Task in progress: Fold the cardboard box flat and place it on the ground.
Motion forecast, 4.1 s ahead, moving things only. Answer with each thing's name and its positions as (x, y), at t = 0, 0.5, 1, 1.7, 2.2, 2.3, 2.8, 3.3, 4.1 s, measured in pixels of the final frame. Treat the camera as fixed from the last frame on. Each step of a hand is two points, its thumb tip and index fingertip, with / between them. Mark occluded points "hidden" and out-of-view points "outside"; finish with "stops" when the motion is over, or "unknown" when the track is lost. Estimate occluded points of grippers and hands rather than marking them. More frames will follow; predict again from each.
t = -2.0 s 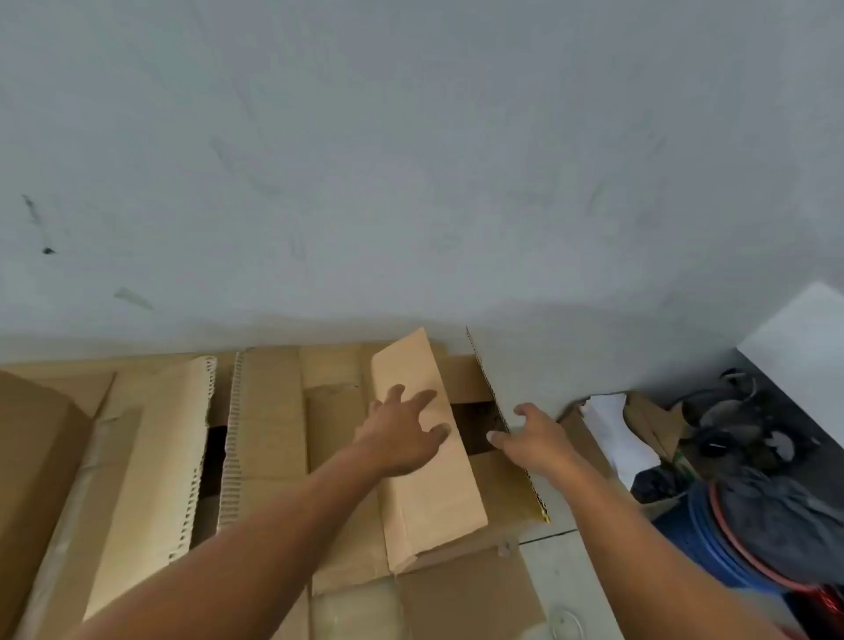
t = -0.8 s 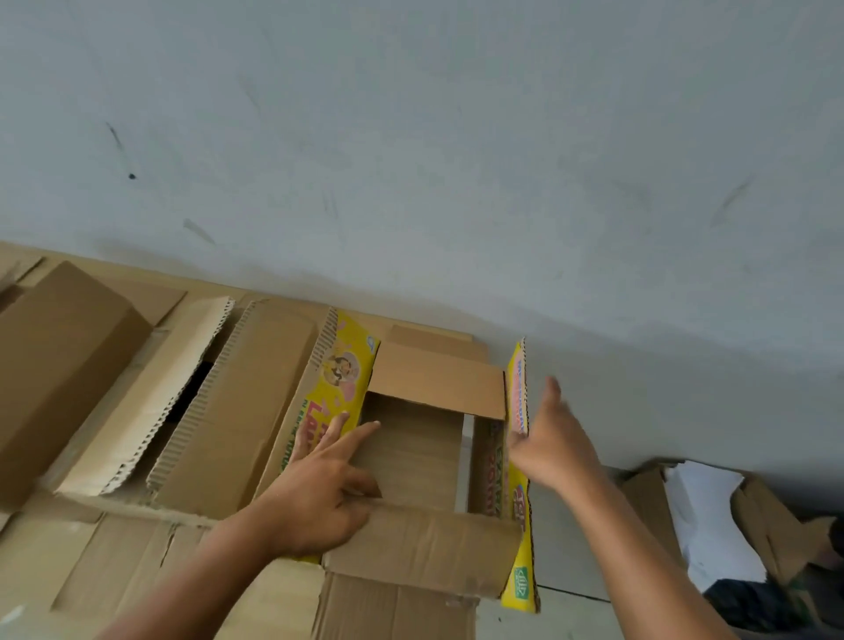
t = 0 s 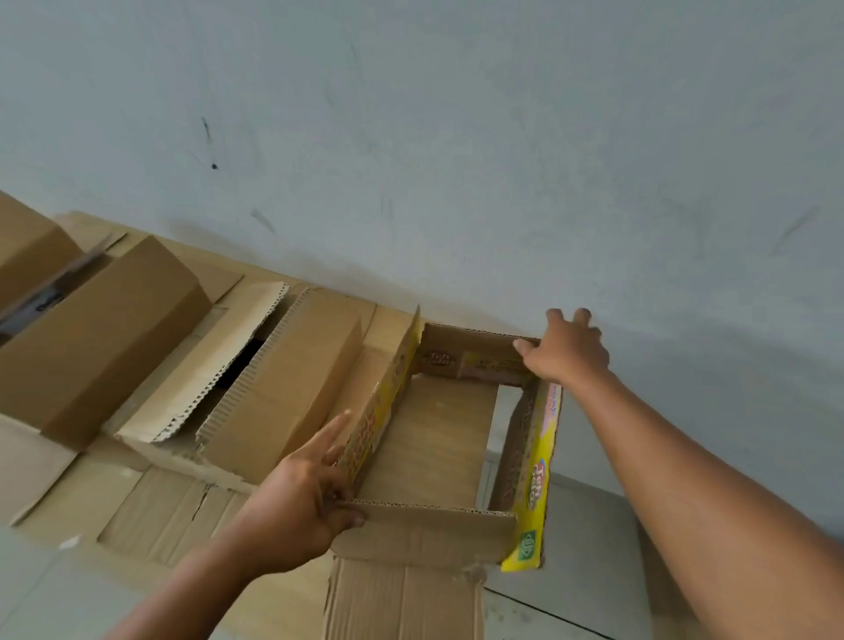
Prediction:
cardboard box with yellow printed lining: (442, 455) (442, 441) (425, 404) (430, 402) (437, 462) (430, 462) (418, 472) stops
left hand: (368, 520)/(344, 524) (392, 506)/(379, 377) (445, 371)/(458, 324) (381, 348)/(412, 330) (395, 395)/(397, 375) (390, 401)/(391, 386) (396, 477)/(410, 429) (423, 497)/(411, 441) (396, 477)/(400, 432)
right hand: (518, 339)/(550, 318) (561, 322)/(556, 323) (609, 221)/(584, 213) (594, 411)/(556, 413) (540, 486)/(527, 466) (525, 483)/(514, 460) (495, 467)/(499, 452) (425, 480)/(456, 464) (428, 481)/(447, 465)

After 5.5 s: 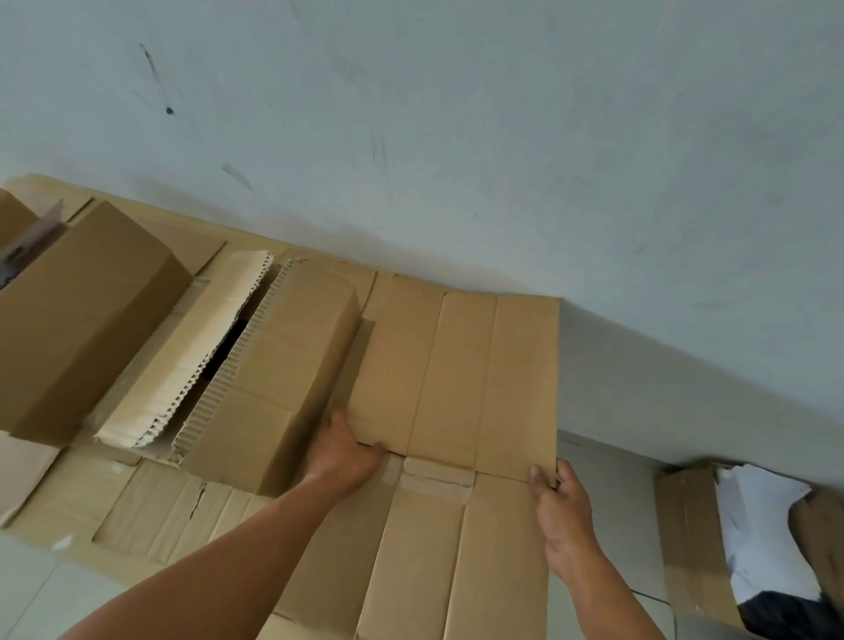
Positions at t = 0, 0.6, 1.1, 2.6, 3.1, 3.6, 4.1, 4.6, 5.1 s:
cardboard box with yellow printed lining: (439, 468) (457, 469) (349, 462) outside outside outside outside (28, 357) (45, 359)
left hand: (383, 440)/(343, 401) (369, 441)/(366, 426) (199, 431)/(226, 391) outside outside outside outside outside/(5, 337) (6, 347)/(21, 338)
right hand: (533, 464)/(528, 460) (561, 458)/(557, 451) (492, 456)/(479, 445) outside outside outside outside (52, 367)/(53, 365) (67, 369)/(72, 369)

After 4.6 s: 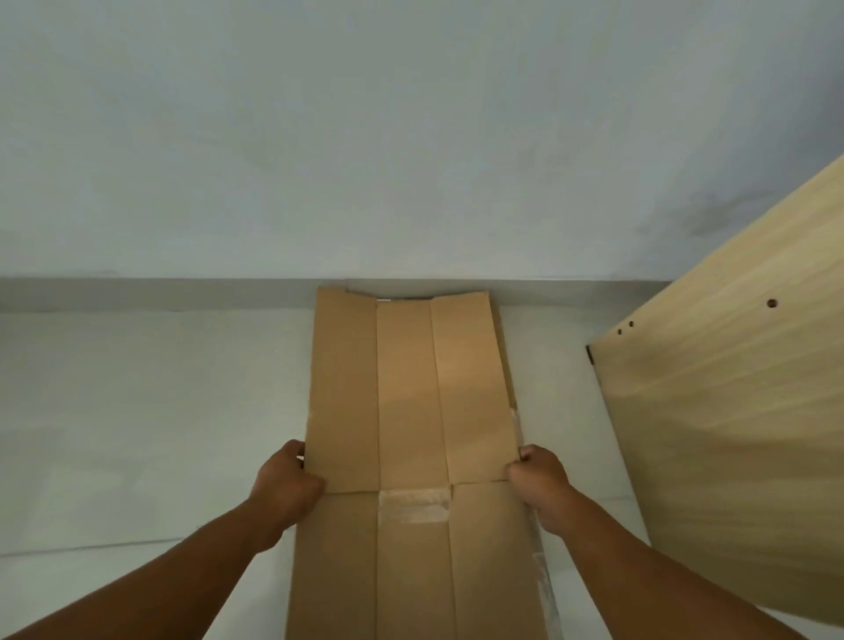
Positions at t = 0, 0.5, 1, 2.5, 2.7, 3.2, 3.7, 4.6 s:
left hand: (317, 480)/(318, 453) (339, 474)/(326, 443) (362, 478)/(340, 397) unknown
right hand: (513, 471)/(502, 466) (520, 463)/(517, 460) (488, 456)/(525, 402) unknown

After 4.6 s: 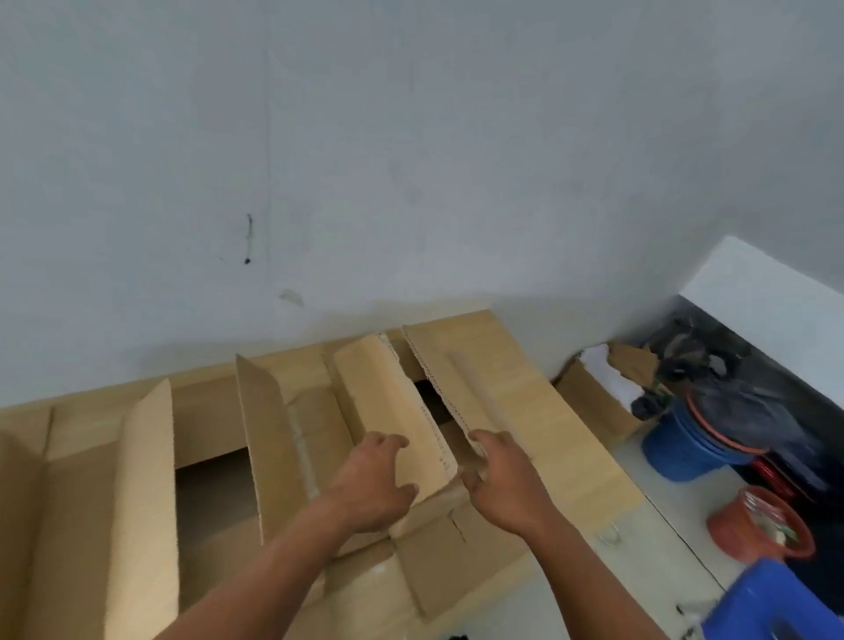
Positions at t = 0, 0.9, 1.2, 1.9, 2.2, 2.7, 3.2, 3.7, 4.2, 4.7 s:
cardboard box with torn corrugated edges: (422, 429) (443, 410) (431, 413) (431, 420) (430, 421) (438, 416) (434, 414) (438, 377) (462, 341) (483, 316)
left hand: (420, 481)/(408, 431) (431, 413)/(420, 410) (378, 429)/(377, 389) (437, 431)/(402, 407) (432, 446)/(380, 419) (422, 434)/(413, 422) (459, 458)/(406, 431) (415, 466)/(429, 437) (475, 314)/(435, 257) (457, 307)/(444, 292)
right hand: (461, 463)/(469, 427) (506, 375)/(496, 339) (506, 377)/(496, 340) (476, 371)/(465, 374) (466, 399)/(457, 400) (444, 356)/(415, 323) (441, 323)/(433, 311) (478, 271)/(463, 255) (488, 223)/(504, 178) (580, 182)/(554, 221)

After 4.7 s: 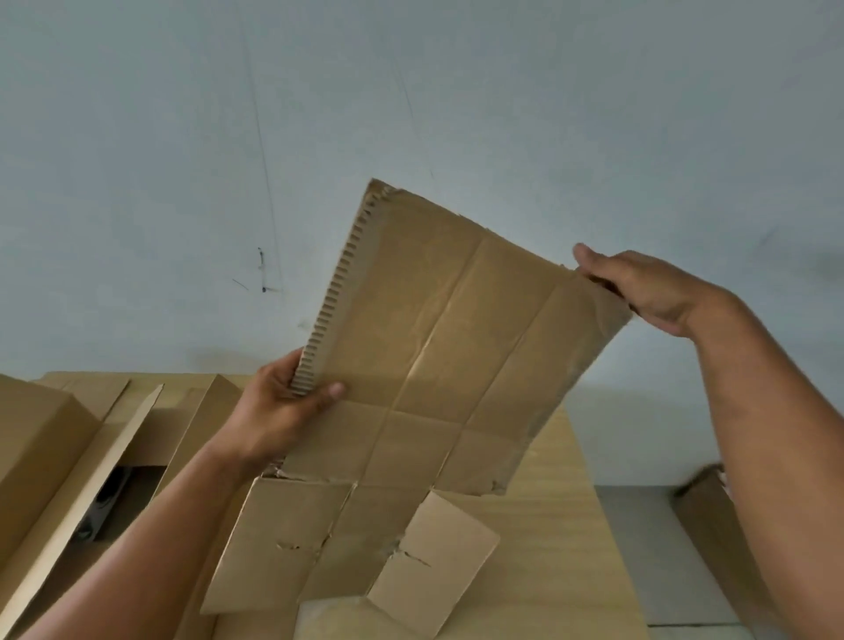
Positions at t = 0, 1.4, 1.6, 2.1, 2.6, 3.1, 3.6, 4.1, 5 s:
cardboard box with torn corrugated edges: (422, 402) (425, 542) (423, 540) (423, 545) (423, 548) (413, 550) (412, 549) (402, 530) outside
left hand: (348, 389)/(348, 365) (406, 529)/(394, 481) (425, 547)/(417, 502) (423, 549)/(405, 499) (370, 544)/(346, 508) (350, 548)/(324, 519) (343, 556)/(322, 489) (326, 534)/(317, 470) outside
right hand: (571, 246)/(553, 294) (466, 516)/(476, 474) (426, 554)/(427, 513) (448, 540)/(457, 505) (470, 550)/(515, 516) (479, 537)/(502, 513) (484, 551)/(485, 509) (479, 519)/(482, 482) outside

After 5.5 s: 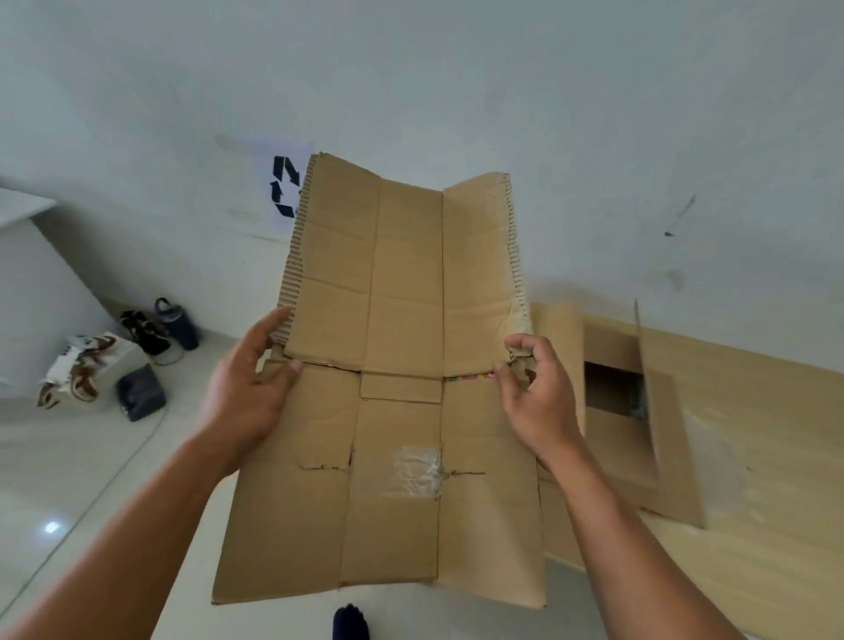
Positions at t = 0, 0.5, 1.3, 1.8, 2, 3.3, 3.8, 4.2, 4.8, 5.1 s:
cardboard box with torn corrugated edges: (401, 385) (261, 288) (240, 364) (297, 421) (302, 425) (307, 433) (307, 430) (307, 430) (280, 410) (280, 410)
left hand: (301, 359)/(289, 302) (197, 274)/(194, 230) (221, 350)/(228, 339) (271, 412)/(274, 400) (275, 417)/(278, 404) (290, 422)/(287, 410) (287, 439)/(314, 409) (289, 439)/(315, 408) (251, 392)/(269, 380) (233, 330)/(261, 317)
right hand: (499, 364)/(505, 344) (339, 276)/(345, 260) (283, 379)/(299, 358) (329, 441)/(336, 422) (334, 443)/(337, 431) (324, 441)/(357, 431) (306, 446)/(318, 412) (308, 445)/(320, 413) (265, 415)/(273, 416) (253, 395)/(266, 404)

